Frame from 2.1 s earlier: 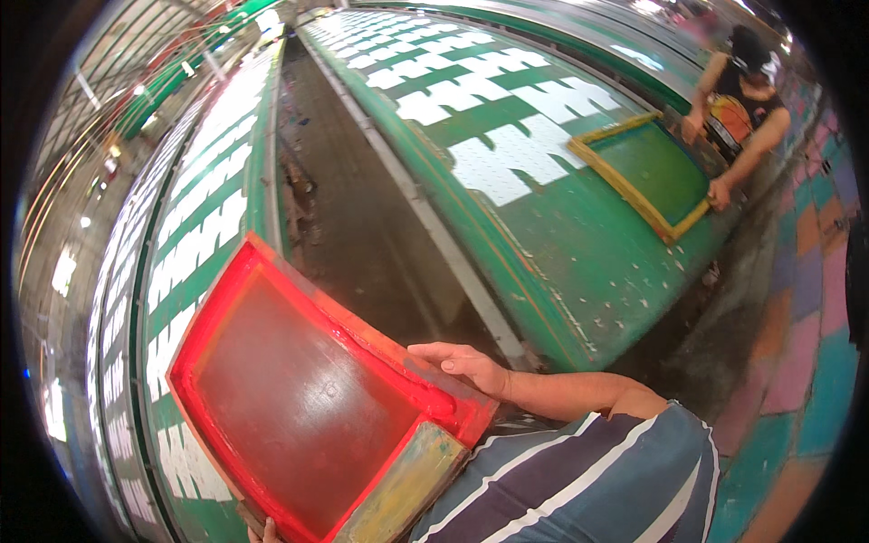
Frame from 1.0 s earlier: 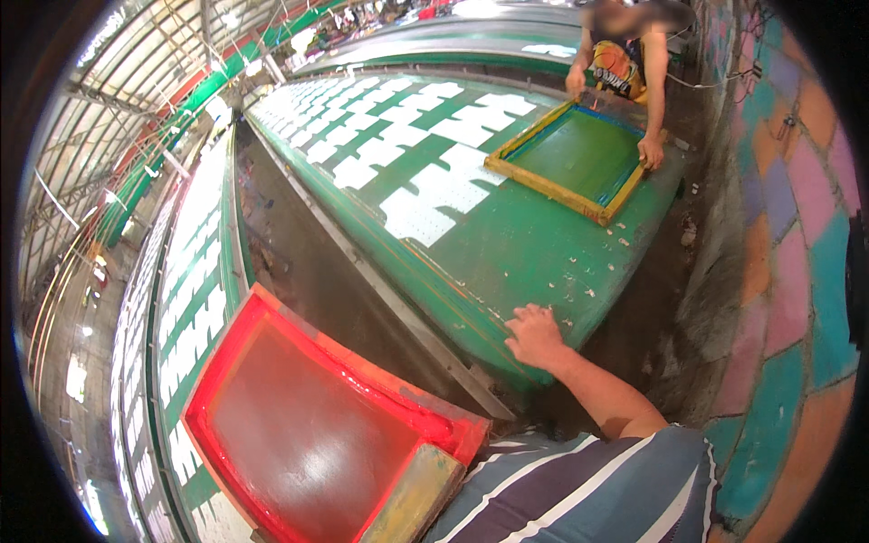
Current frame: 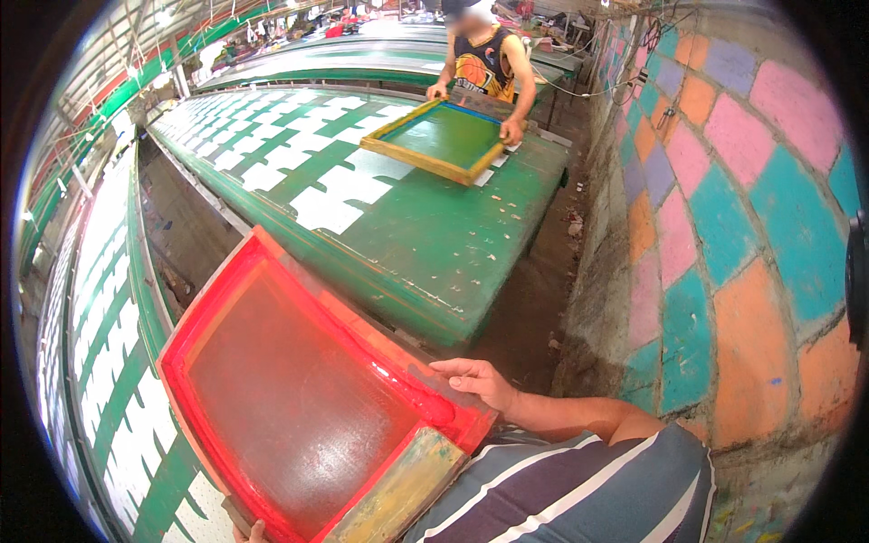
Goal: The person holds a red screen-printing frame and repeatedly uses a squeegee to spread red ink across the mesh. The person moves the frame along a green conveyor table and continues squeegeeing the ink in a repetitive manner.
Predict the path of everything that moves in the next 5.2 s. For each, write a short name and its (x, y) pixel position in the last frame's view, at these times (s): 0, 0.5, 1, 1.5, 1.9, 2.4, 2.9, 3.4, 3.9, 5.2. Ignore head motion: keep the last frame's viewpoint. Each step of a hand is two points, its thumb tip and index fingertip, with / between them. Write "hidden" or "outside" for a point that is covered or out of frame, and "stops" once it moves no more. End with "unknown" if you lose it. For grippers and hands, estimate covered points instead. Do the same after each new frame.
red screen-printing frame: (301, 400) (329, 328) (425, 232) (440, 247) (427, 239) (419, 245) stops
wooden squeegee: (401, 489) (409, 441) (478, 326) (501, 328) (474, 330) (454, 335) (449, 336) (446, 338) stops
left hand: (255, 527)/(237, 516) (256, 480)/(237, 465) (334, 340)/(310, 322) (400, 307)/(372, 300) (368, 311)/(343, 304) (335, 328)/(318, 315) (327, 327)/(312, 314) (326, 327)/(312, 320) (290, 348)/(288, 348) (281, 384)/(292, 394)
right hand: (449, 383)/(430, 366) (470, 324)/(453, 316) (539, 277)/(524, 273) (579, 257)/(561, 256) (562, 268)/(543, 265) (530, 286)/(519, 281) (517, 289)/(510, 284) (515, 286)/(508, 281) (521, 281)/(515, 280) (609, 238)/(617, 233)

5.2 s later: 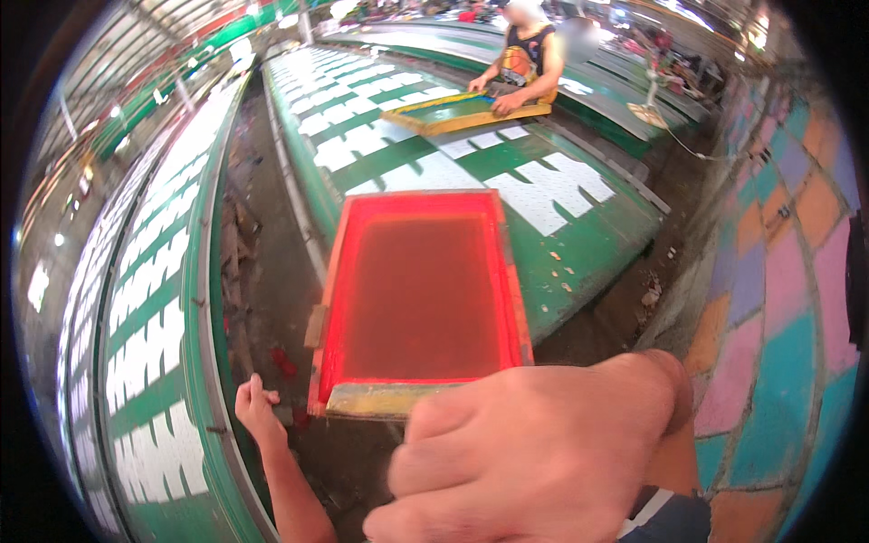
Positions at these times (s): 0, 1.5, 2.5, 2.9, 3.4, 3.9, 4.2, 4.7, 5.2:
red screen-printing frame: (424, 299) (451, 249) (564, 181) (582, 172) (603, 192) (632, 211) (634, 225) (607, 205) (576, 190)
wooden squeegee: (405, 400) (487, 368) (626, 238) (650, 215) (662, 209) (669, 205) (669, 211) (641, 188) (614, 175)
left hand: (253, 377)/(260, 387) (334, 327)/(318, 304) (506, 267)/(484, 257) (586, 260)/(563, 258) (650, 292)/(638, 304) (693, 288)/(691, 305) (693, 298)/(692, 316) (671, 260)/(671, 278) (642, 235)/(644, 250)
right hand: outside (580, 317)/(567, 302) (645, 185)/(631, 181) (642, 170)/(629, 170) (631, 159)/(616, 162) (624, 163)/(608, 168) (621, 167)/(607, 172) (585, 152)/(574, 159) (558, 146)/(550, 152)

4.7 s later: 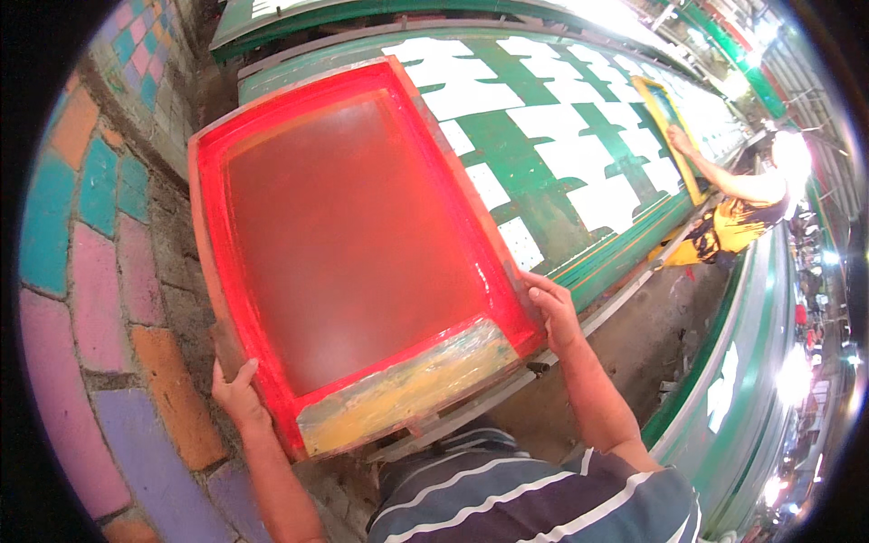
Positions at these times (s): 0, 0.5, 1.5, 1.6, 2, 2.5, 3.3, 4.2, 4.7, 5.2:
red screen-printing frame: (353, 247) (421, 232) (456, 225) (443, 229) (445, 234) (449, 241) (451, 250) (437, 233) (431, 224) (435, 231)
wooden squeegee: (410, 388) (479, 363) (512, 341) (512, 341) (510, 343) (504, 327) (518, 346) (414, 163) (394, 121) (403, 138)
left hand: (251, 362)/(229, 341) (324, 349)/(294, 332) (366, 330)/(338, 314) (365, 329)/(339, 314) (333, 289)/(325, 292) (320, 276)/(313, 267) (324, 274)/(317, 263) (326, 295)/(311, 285) stops
right hand: (531, 294)/(518, 276) (569, 276)/(556, 264) (581, 273)/(584, 246) (567, 308)/(560, 285) (546, 354)/(533, 345) (517, 333)/(492, 321) (526, 363)/(508, 339) (416, 163)/(402, 158) (396, 118)/(382, 116) (406, 137)/(394, 137)

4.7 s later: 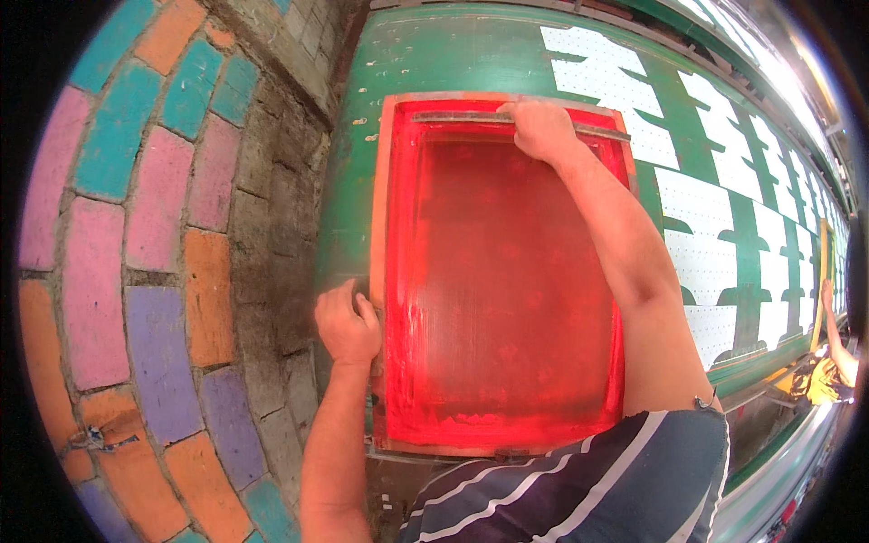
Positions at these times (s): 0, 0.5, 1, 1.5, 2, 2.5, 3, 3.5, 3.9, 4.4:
red screen-printing frame: (505, 269) (506, 277) (506, 279) (515, 283) (499, 266) (534, 292) (523, 289) (542, 290) (625, 289) (698, 281)
wooden squeegee: (523, 124) (524, 148) (525, 299) (510, 401) (509, 429) (510, 430) (510, 430) (514, 438) (605, 427) (681, 406)
left hand: (360, 298)/(352, 281) (359, 295)/(353, 279) (364, 279)/(360, 267) (360, 265)/(361, 260) (340, 270)/(335, 266) (332, 274)/(327, 281) (339, 273)/(346, 288) (334, 272)/(345, 283) (414, 259)/(423, 294) (591, 286)/(589, 312)
right hand: (522, 123)/(508, 115) (524, 154)/(511, 146) (524, 321)/(513, 309) (484, 442)/(498, 416) (529, 466)/(536, 443) (626, 385)/(641, 358) (619, 377)/(637, 347) (634, 385)/(644, 357) (690, 361)/(701, 335) (731, 353)/(739, 331)

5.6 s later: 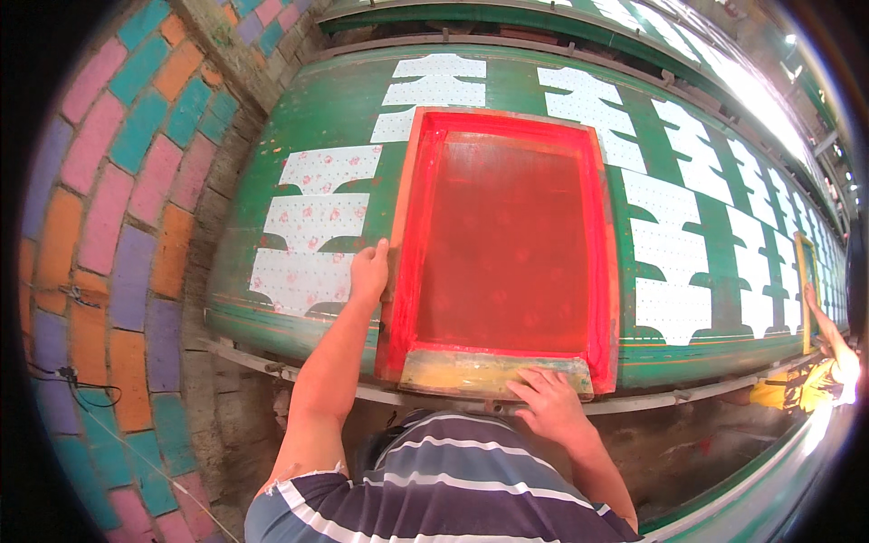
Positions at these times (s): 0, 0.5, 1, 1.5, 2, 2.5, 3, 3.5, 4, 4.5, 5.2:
red screen-printing frame: (505, 247) (504, 251) (496, 264) (500, 252) (498, 241) (498, 238) (503, 252) (505, 260) (508, 254) (517, 253) (518, 252)
wooden squeegee: (497, 375) (509, 357) (503, 377) (510, 264) (510, 150) (515, 136) (512, 235) (507, 358) (498, 373) stops
left hand: (383, 241)/(382, 261) (394, 270)/(384, 260) (386, 269)/(383, 258) (381, 278)/(377, 266) (382, 288)/(371, 274) (384, 288)/(370, 276) (380, 272)/(376, 267) (393, 264)/(373, 255) (399, 268)/(378, 268) (382, 269)/(367, 270) (380, 276)/(371, 276)
right hand: (521, 410)/(514, 385) (513, 372)/(498, 348) (502, 391)/(492, 365) (517, 272)/(499, 254) (515, 153)/(500, 143) (520, 137)/(506, 135) (514, 241)/(502, 237) (500, 369)/(491, 352) (481, 406)/(489, 373) (596, 338)/(608, 314) (605, 329)/(607, 310)

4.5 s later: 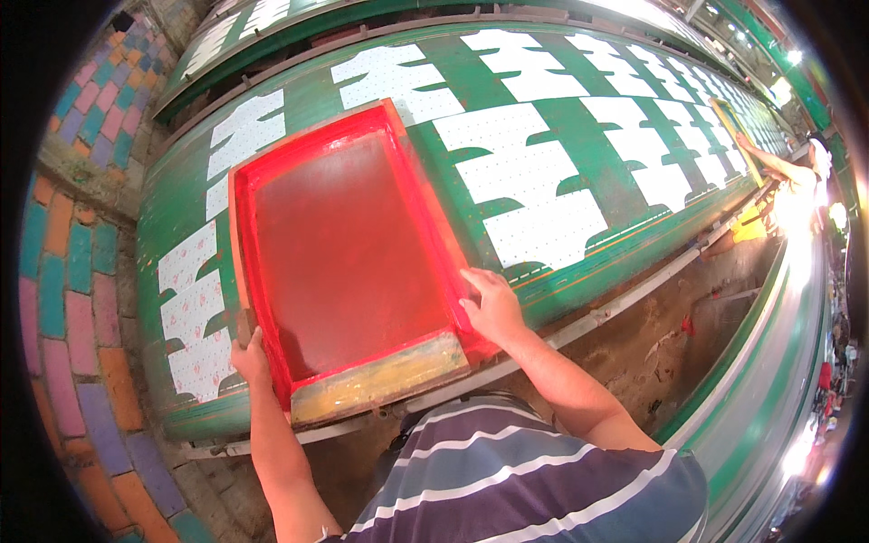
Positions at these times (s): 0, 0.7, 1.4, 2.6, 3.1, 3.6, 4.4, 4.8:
red screen-printing frame: (350, 258) (352, 257) (462, 203) (525, 195) (533, 199) (532, 202) (521, 192) (516, 188)
wooden squeegee: (380, 380) (381, 382) (513, 320) (584, 292) (583, 277) (585, 290) (490, 118) (481, 95)
left hand: (256, 328)/(248, 333) (260, 334)/(254, 337) (357, 282)/(346, 288) (450, 252)/(434, 267) (450, 245)/(426, 251) (449, 248)/(426, 247) (447, 272)/(428, 269) (446, 273)/(427, 272)
right hand: (464, 301)/(465, 272) (471, 288)/(461, 269) (579, 237)/(574, 221) (612, 294)/(601, 274) (590, 280)/(570, 275) (589, 291)/(573, 278) (493, 120)/(474, 117) (486, 98)/(472, 101)

